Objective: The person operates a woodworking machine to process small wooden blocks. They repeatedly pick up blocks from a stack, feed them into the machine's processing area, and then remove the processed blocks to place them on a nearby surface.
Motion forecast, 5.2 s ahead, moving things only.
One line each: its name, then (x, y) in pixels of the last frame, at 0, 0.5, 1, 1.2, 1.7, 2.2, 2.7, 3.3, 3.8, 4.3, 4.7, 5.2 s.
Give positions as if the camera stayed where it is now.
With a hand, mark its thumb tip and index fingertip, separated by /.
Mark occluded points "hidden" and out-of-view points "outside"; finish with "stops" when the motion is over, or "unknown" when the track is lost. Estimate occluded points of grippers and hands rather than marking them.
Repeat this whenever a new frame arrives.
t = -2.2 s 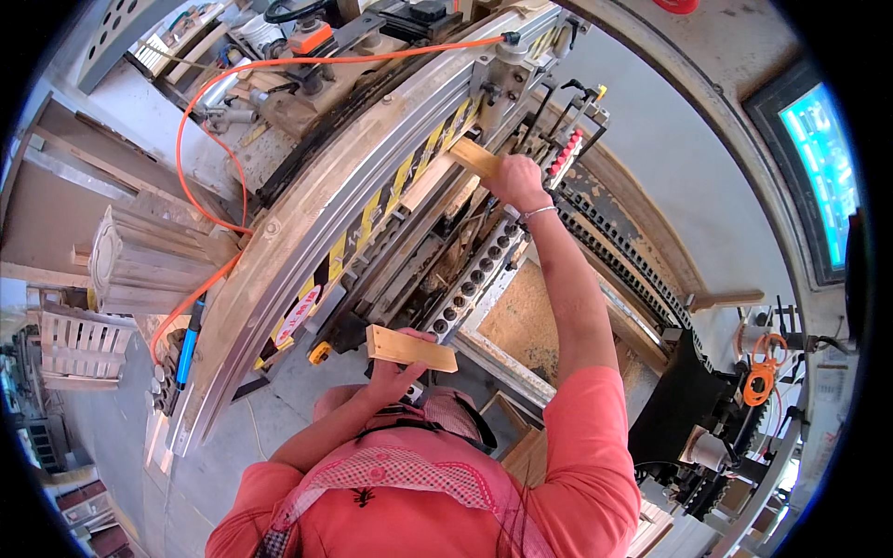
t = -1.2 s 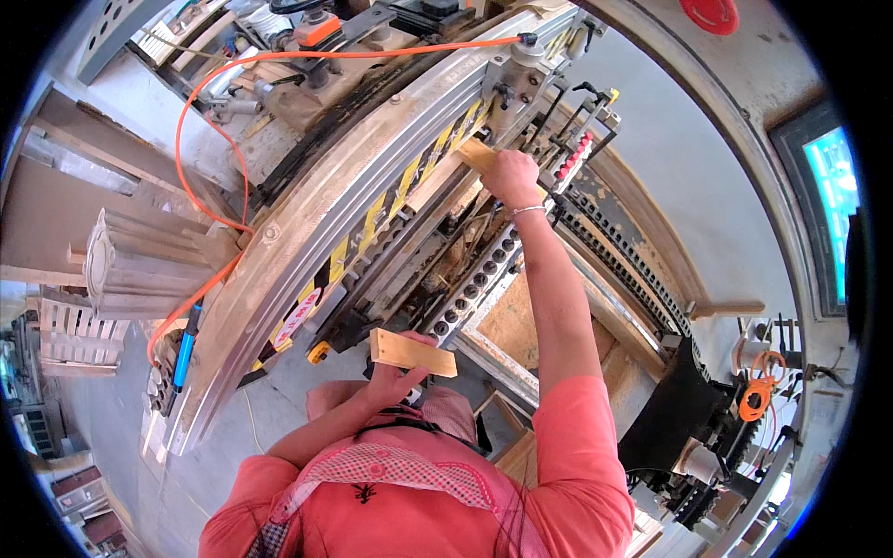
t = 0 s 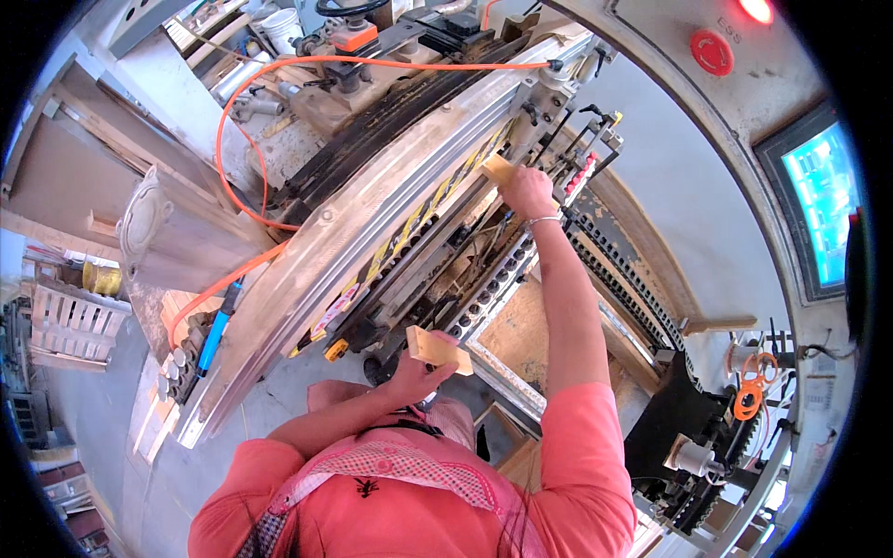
small wooden block: (438, 350) (444, 345) (433, 345) (432, 349) (431, 350) (434, 351) (428, 351) (425, 351) (425, 353) (361, 380) (266, 423) (186, 331)
small wooden block: (504, 174) (505, 174) (505, 175) (503, 174) (505, 174) (504, 174) (501, 173) (511, 167) (512, 167) (512, 168) (512, 171) (521, 192)
left hand: (450, 367)/(450, 341) (455, 361)/(455, 336) (438, 354)/(442, 338) (434, 353)/(441, 339) (438, 355)/(440, 348) (441, 353)/(442, 345) (441, 355)/(439, 347) (439, 354)/(440, 350) (437, 357)/(438, 347) (369, 379)/(372, 363) (242, 416)/(240, 409) (174, 327)/(181, 320)
right hand: (503, 187)/(518, 183) (506, 188)/(524, 179) (502, 188)/(515, 183) (498, 187)/(515, 183) (509, 188)/(514, 184) (502, 187)/(516, 182) (500, 188)/(514, 182) (514, 183)/(523, 177) (514, 182)/(519, 178) (512, 178)/(526, 177) (515, 176)/(533, 168) (534, 284)/(547, 277)

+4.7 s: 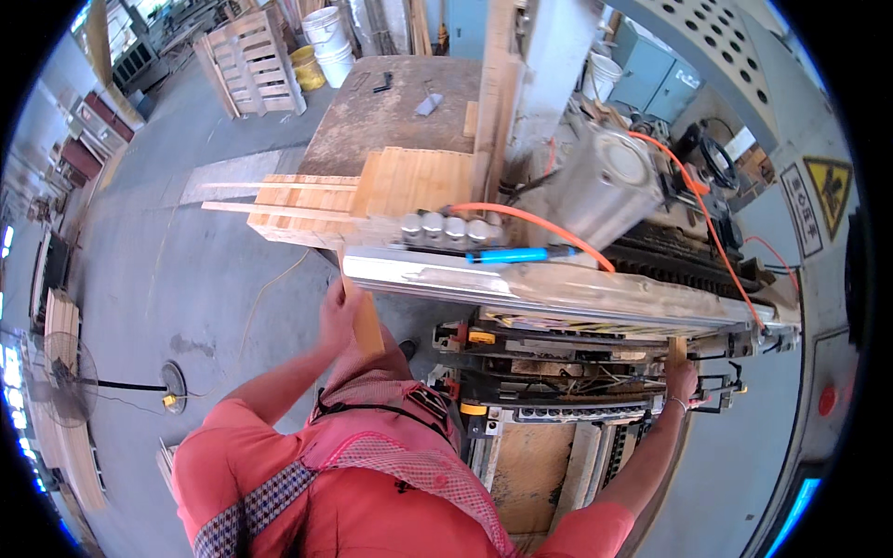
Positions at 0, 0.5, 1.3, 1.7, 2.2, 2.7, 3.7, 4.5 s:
small wooden block: (364, 314) (367, 184) (378, 186) (376, 186) hidden hidden hidden hidden
small wooden block: (677, 357) (675, 376) (675, 376) (675, 376) (675, 376) (675, 376) (675, 376) (683, 366)
small wooden block: hidden hidden hidden hidden hidden outside (636, 433) (671, 366)
left hand: (356, 289)/(357, 282) (364, 170)/(372, 173) (377, 221)/(377, 189) (369, 229)/(369, 202) (360, 220)/(364, 208) (389, 312)/(397, 307) (439, 362)/(451, 358) (546, 406)/(558, 394)
right hand: (669, 360)/(681, 367) (613, 434)/(622, 439) (552, 475)/(559, 477) (540, 494)/(547, 496) (495, 502)/(498, 508) outside (618, 451)/(632, 455) (662, 392)/(673, 393)

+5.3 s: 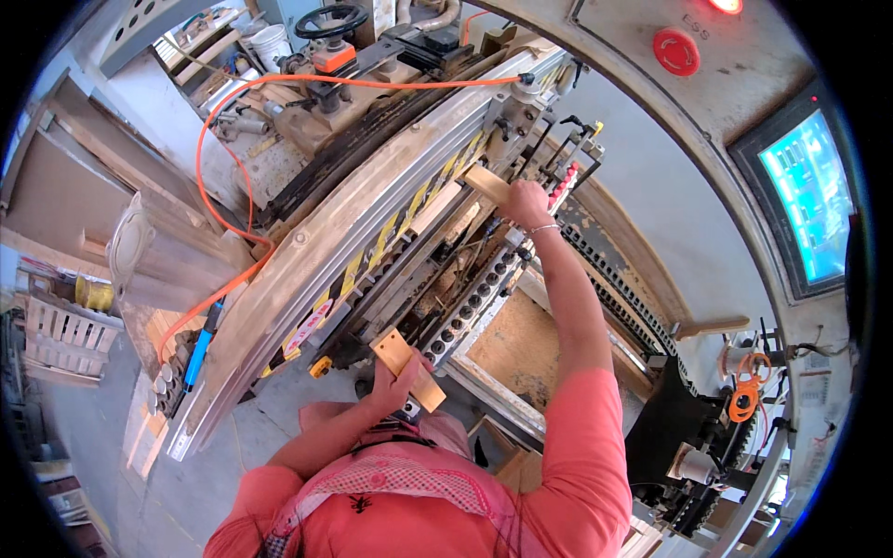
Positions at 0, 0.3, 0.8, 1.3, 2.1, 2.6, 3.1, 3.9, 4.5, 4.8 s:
small wooden block: (407, 368) (410, 365) (413, 365) (412, 366) (410, 367) (405, 362) (426, 366) (437, 366) (434, 365) (430, 367)
left hand: (415, 359)/(420, 360) (415, 360)/(419, 359) (416, 359)/(421, 360) (420, 363)/(426, 363) (417, 363)/(421, 358) (410, 348)/(418, 351) (438, 368)/(441, 358) (454, 380)/(452, 362) (444, 377)/(442, 355) (440, 377)/(438, 357)
right hand: (504, 210)/(517, 201) (496, 209)/(515, 198) (495, 205)/(511, 199) (490, 201)/(506, 195) (487, 200)/(502, 192) (488, 198)/(505, 191) (492, 198)/(508, 190) stops

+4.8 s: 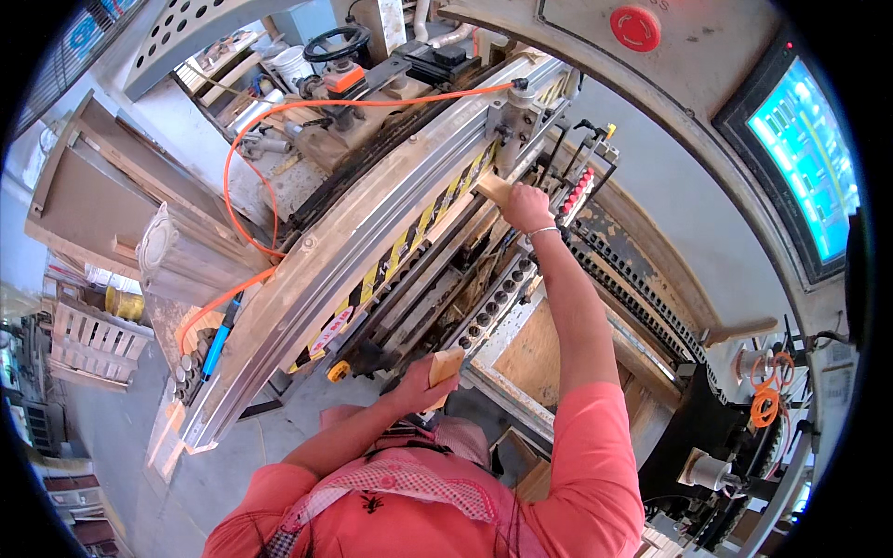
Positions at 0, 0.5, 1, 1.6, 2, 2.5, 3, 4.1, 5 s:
small wooden block: (444, 372) (445, 374) (447, 372) (448, 374) (454, 372) (387, 387) (271, 432) (240, 353) hidden
small wooden block: (500, 193) (500, 192) (493, 196) (490, 195) (490, 196) (497, 200) (500, 205) (502, 222) (502, 222)
left hand: (455, 383)/(454, 364) (456, 384)/(457, 361) (457, 383)/(457, 364) (458, 383)/(455, 370) (465, 385)/(462, 368) (405, 400)/(404, 388) (263, 430)/(261, 424) (234, 357)/(231, 351) (321, 413)/(323, 408)
right hand: (513, 206)/(518, 201) (506, 210)/(520, 197) (508, 214)/(514, 208) (508, 212)/(510, 209) (509, 212)/(511, 208) (512, 209)/(525, 204) (518, 212)/(533, 194) (546, 381)/(558, 377) (531, 277)/(544, 265)

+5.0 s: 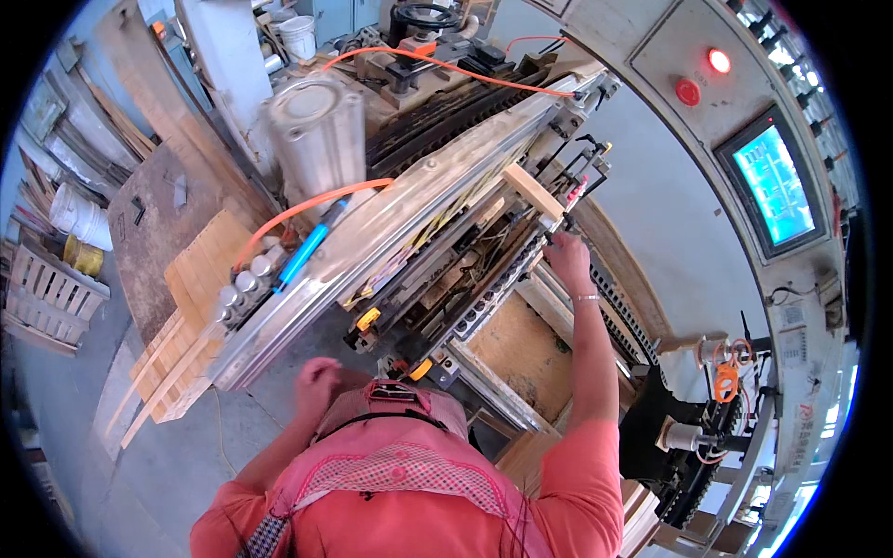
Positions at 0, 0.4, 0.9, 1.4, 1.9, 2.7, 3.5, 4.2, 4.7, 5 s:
small wooden block: (533, 191) (525, 183) (523, 182) (530, 180) (532, 180) (499, 389) (493, 396) (481, 310) (470, 324) (471, 324)
small wooden block: hidden hidden hidden hidden hidden (632, 519) (636, 516) (499, 311) (528, 183) (516, 183)
left hand: (330, 370)/(333, 365) (451, 343)/(458, 337) (452, 342)/(458, 337) (456, 342)/(461, 338) (455, 343)/(461, 340) (482, 383)/(489, 369) (478, 393)/(485, 378) (481, 326)/(478, 304) (469, 350)/(466, 330) (472, 352)/(469, 332)
right hand: (545, 251)/(554, 242) (525, 202)/(537, 191) (522, 203)/(533, 195) (534, 201)/(543, 194) (539, 200)/(545, 195) (540, 435)/(558, 429) (601, 509)/(617, 516) (487, 337)/(500, 309) (533, 203)/(539, 194) (519, 202)/(530, 196)

